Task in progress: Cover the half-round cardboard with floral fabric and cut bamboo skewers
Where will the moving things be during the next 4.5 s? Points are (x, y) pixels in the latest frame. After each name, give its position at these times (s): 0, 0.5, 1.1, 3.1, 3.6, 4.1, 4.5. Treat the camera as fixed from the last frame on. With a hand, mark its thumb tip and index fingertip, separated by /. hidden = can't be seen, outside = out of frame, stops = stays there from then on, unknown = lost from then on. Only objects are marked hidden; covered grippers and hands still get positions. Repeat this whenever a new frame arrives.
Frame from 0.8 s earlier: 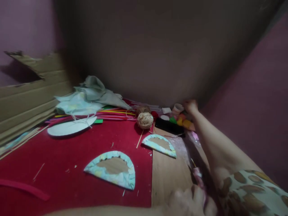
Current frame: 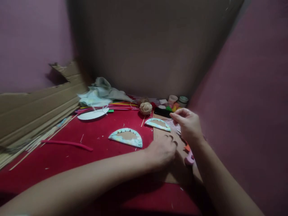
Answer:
translucent glue stick: hidden hidden hidden hidden hidden (144, 69) (273, 132)
left hand: (175, 152)/(174, 149) (144, 120)/(140, 126) (153, 144)/(157, 145) unknown
right hand: (171, 113)/(175, 116) (157, 125)/(157, 128) (156, 146)/(158, 148) (149, 102)/(149, 99) (149, 101)/(150, 98) (151, 83)/(152, 85) (203, 120)/(200, 123)

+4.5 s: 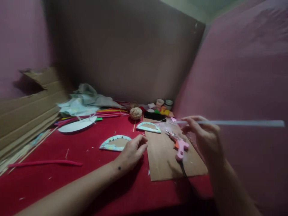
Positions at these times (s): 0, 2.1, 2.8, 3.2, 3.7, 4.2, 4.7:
pink hot glue gun: (180, 146) (185, 149) (188, 153) (190, 155) (188, 145) (186, 139) (180, 135)
translucent glue stick: (230, 123) (237, 210) (246, 212) (242, 211) (245, 194) (198, 154) (198, 154)
left hand: (148, 143)/(149, 143) (186, 158)/(184, 130) (190, 164)/(186, 134) (191, 165)/(188, 137) unknown
right hand: (187, 119)/(184, 122) (215, 181)/(215, 178) (218, 179)/(218, 179) (218, 181)/(218, 180) (213, 167)/(207, 162) (196, 177)/(191, 173) unknown

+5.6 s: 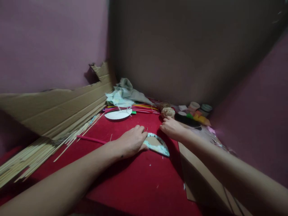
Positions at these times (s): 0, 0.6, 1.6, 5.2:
short bamboo skewer piece: (168, 118) (169, 111) (192, 132) (188, 130)
ball of beige twine: (168, 113) (157, 110) (162, 113) (162, 113)
left hand: (148, 148)/(146, 139) (148, 147)/(145, 139) (142, 125)/(140, 119) outside
right hand: (163, 129)/(164, 132) (172, 106)/(171, 107) (197, 134)/(192, 134) (190, 144)/(188, 141)

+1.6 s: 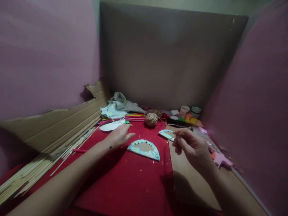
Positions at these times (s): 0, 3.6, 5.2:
short bamboo skewer piece: (173, 134) (174, 133) (177, 120)
long bamboo skewer: hidden (96, 150) (129, 129)
long bamboo skewer: hidden (90, 163) (134, 141)
left hand: (134, 133)/(133, 127) outside (118, 153)/(116, 160)
right hand: (177, 135)/(174, 136) (176, 145)/(175, 144) (167, 135)/(172, 135)

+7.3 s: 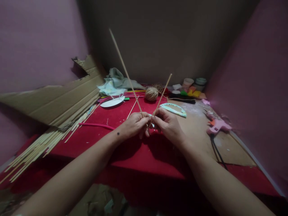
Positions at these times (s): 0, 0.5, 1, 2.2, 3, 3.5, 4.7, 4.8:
short bamboo skewer piece: (161, 99) (156, 103) (160, 101) (156, 109) (169, 104) (168, 107) (161, 109) (163, 108)
long bamboo skewer: (127, 75) (139, 68) (167, 76) (164, 70) (182, 78) (179, 85) (177, 69) (179, 68)
left hand: (152, 118)/(152, 125) (149, 127)/(150, 132) (148, 127)/(150, 130) (147, 134)/(149, 135) (133, 118)/(134, 114) (139, 112)/(137, 111) (133, 110)/(129, 109) (133, 110)/(128, 109)
right hand: (150, 115)/(154, 120) (150, 120)/(154, 125) (149, 120)/(151, 123) (150, 114)/(153, 122) (162, 106)/(161, 112) (162, 107)/(161, 112) (155, 115)/(155, 121) (155, 115)/(155, 121)

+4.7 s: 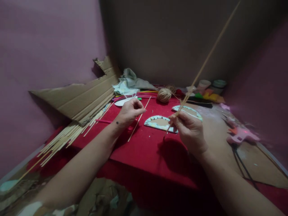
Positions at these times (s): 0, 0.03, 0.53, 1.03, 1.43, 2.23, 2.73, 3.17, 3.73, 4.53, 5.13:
short bamboo skewer piece: (179, 112) (181, 111) (179, 114) (179, 113) (179, 113) (178, 118) (177, 119) (177, 119) (177, 118) (176, 120) (185, 112)
long bamboo skewer: (202, 69) (204, 68) (196, 77) (199, 78) (204, 72) (192, 98) (186, 105) (186, 106) (184, 107) (182, 108) (198, 73)
pink pipe cleaner: (106, 122) (106, 122) (116, 125) (130, 95) stops
left hand: (147, 110)/(143, 109) (147, 111)/(142, 109) (115, 125)/(110, 127) (130, 88)/(132, 87) (159, 105)/(159, 105) (162, 114)/(158, 109) (164, 118)/(161, 114) (164, 118)/(162, 111) (163, 115)/(163, 110) (162, 120)/(161, 111) (164, 119)/(158, 112)
right hand: (172, 117)/(171, 124) (172, 117)/(171, 124) (173, 116)/(172, 124) (172, 117)/(171, 125) (173, 116)/(172, 124) (178, 110)/(175, 116) (178, 109)/(177, 114) (178, 109)/(176, 114) (178, 108)/(177, 115) (177, 109)/(174, 116) (170, 114)/(168, 118)

